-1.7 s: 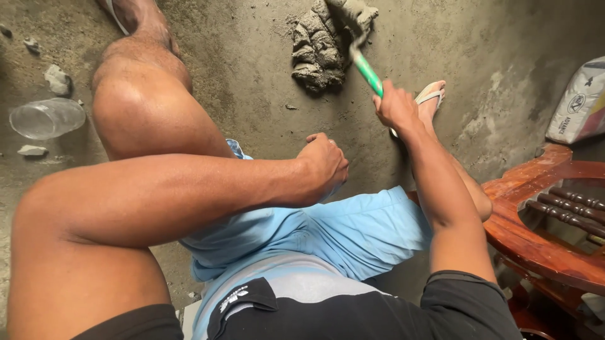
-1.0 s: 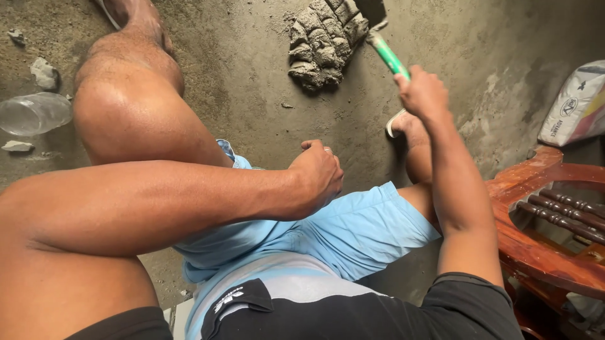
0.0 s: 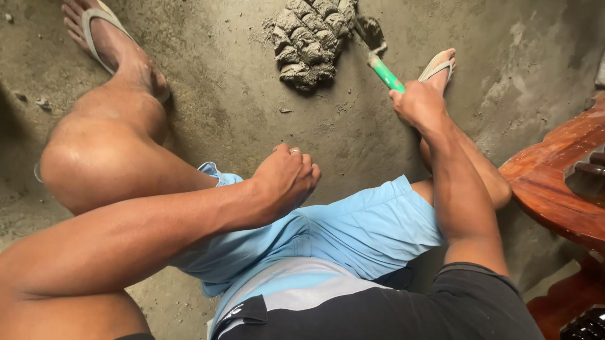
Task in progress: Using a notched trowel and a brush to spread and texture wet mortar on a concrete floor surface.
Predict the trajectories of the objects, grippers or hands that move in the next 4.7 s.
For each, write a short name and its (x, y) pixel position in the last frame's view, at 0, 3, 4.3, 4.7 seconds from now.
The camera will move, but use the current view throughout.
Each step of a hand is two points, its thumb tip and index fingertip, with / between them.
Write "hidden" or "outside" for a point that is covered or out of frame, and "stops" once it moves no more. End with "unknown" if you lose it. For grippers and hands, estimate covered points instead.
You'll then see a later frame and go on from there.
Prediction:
green-handled metal trowel: (375, 60) (266, 44) (285, 41) (295, 105)
left hand: (303, 180)/(300, 171) (270, 52)/(233, 46) (279, 48)/(262, 76) (285, 111)/(265, 113)

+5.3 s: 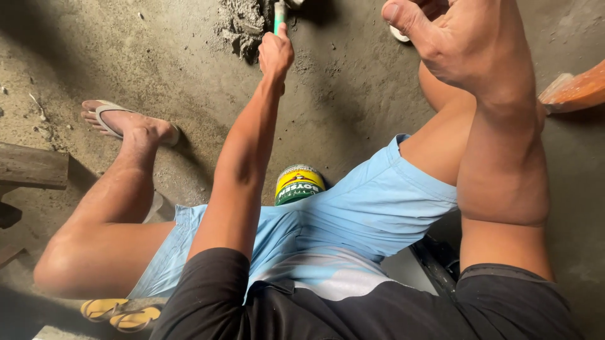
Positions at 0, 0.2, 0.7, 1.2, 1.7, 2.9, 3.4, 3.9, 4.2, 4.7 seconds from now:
green-handled metal trowel: (281, 11) (262, 21) (228, 48) (236, 44) (247, 78) (236, 56) (228, 10) (266, 22) (272, 54) (270, 89)
left hand: (279, 25)/(285, 46) (257, 29)/(273, 43) (225, 60)/(230, 89) (235, 63)/(233, 48) (240, 88)/(231, 111) (233, 74)/(233, 95) (231, 20)/(237, 49) (266, 34)/(260, 57) (271, 64)/(260, 80) (265, 102)/(247, 113)
right hand: (395, 5)/(408, 16) (394, 2)/(408, 11) (393, 6)/(407, 19) (385, 19)/outside (381, 18)/outside (387, 14)/outside (386, 11)/outside (383, 12)/outside (380, 13)/outside (379, 5)/(407, 4)

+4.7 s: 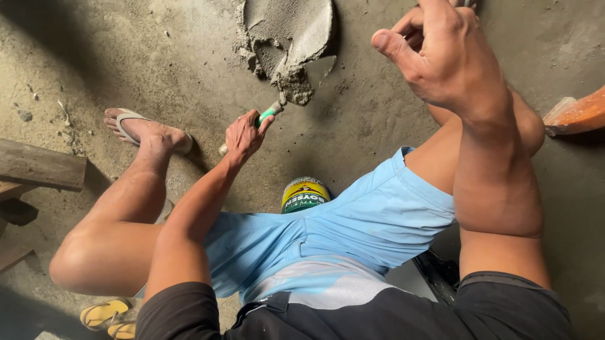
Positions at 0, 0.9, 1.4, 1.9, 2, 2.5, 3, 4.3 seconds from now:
green-handled metal trowel: (278, 106) (252, 72) (250, 87) (254, 91) (256, 90) (268, 44) (299, 41) (237, 66)
left hand: (272, 117)/(254, 126) (250, 87)/(238, 97) (253, 101)/(257, 112) (259, 101)/(270, 112) (258, 97)/(274, 107) (273, 50)/(284, 64) (301, 53)/(296, 67) (234, 75)/(233, 99)
right hand: (377, 34)/(401, 35) (391, 44)/(390, 7) (388, 46)/(387, 19) (389, 51)/(390, 18) (389, 49)/(389, 15) stops

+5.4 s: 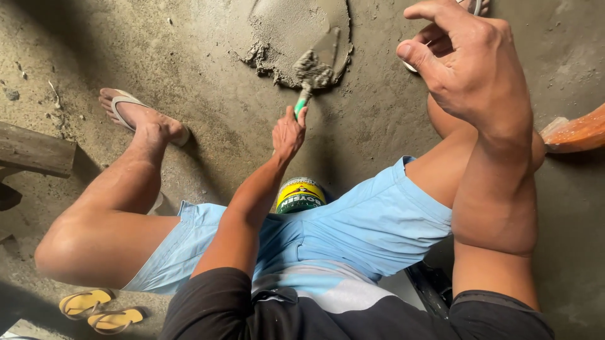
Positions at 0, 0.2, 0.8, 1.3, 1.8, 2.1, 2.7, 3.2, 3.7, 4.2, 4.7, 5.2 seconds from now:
green-handled metal trowel: (306, 91) (274, 90) (241, 82) (284, 99) (236, 59) (273, 61) (247, 60) (286, 39) (301, 106) (245, 61) (297, 119) (296, 104)
left hand: (303, 108)/(295, 117) (275, 111)/(271, 121) (237, 95)/(248, 115) (282, 115)/(287, 131) (237, 69)/(248, 89) (275, 77)/(281, 95) (248, 71)/(257, 92) (286, 51)/(290, 71) (295, 114)/(292, 137) (245, 71)/(251, 90) (289, 130)/(280, 146) (293, 113)/(274, 117)
right hand: (406, 47)/(410, 13) (407, 45)/(413, 11) (409, 48)/(424, 41) (405, 42)/(420, 36) (418, 44)/(424, 12) (419, 44)/(425, 7) (418, 50)/(428, 17) (418, 45)/(424, 13) (411, 46)/(417, 12) (422, 55)/(427, 27) (424, 56)/(441, 58) (434, 57)/(438, 31)

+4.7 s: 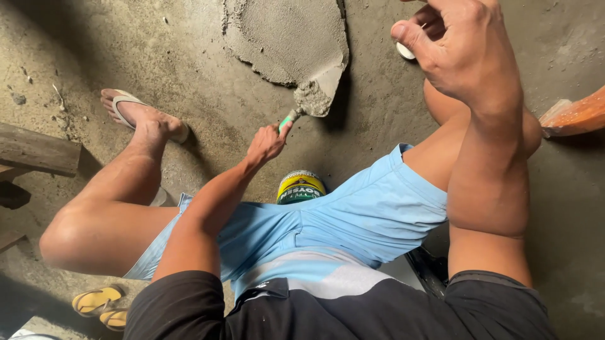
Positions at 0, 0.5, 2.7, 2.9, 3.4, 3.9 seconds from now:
green-handled metal trowel: (296, 112) (295, 99) (281, 87) (323, 117) (301, 89) (246, 39)
left hand: (289, 124)/(281, 140) (292, 107)/(275, 112) (283, 105)/(285, 119) (319, 127)/(312, 145) (301, 99)/(281, 108) (248, 46)/(244, 68)
right hand: (403, 27)/(419, 27) (411, 25)/(413, 0) (407, 19)/(438, 41) (406, 26)/(430, 42) (412, 24)/(430, 37) (412, 31)/(428, 26)

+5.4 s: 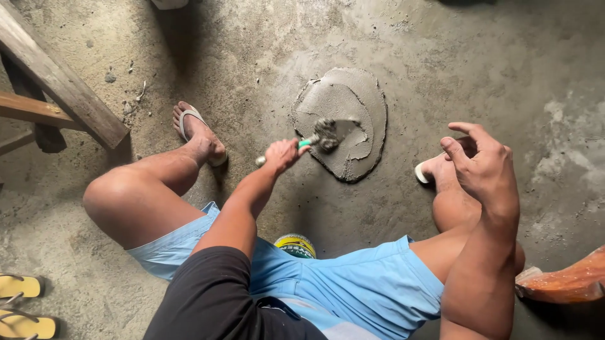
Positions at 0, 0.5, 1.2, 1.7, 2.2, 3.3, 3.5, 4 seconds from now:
green-handled metal trowel: (313, 140) (300, 127) (352, 152) (339, 154) (363, 143) (338, 152) (338, 154) (321, 156)
left hand: (310, 146)/(292, 153) (305, 139)/(309, 151) (295, 251)/(306, 231) (274, 212)/(267, 199) (271, 222)/(267, 210) (265, 226)/(261, 217) (266, 228)/(260, 218) (273, 225)/(269, 215)
right hand: (447, 143)/(453, 127) (396, 155)/(401, 145) (338, 161)/(347, 158) (333, 178)/(338, 190) (353, 170)/(361, 176) (335, 178)/(338, 182) (333, 182)/(335, 187) (318, 185)/(320, 188)

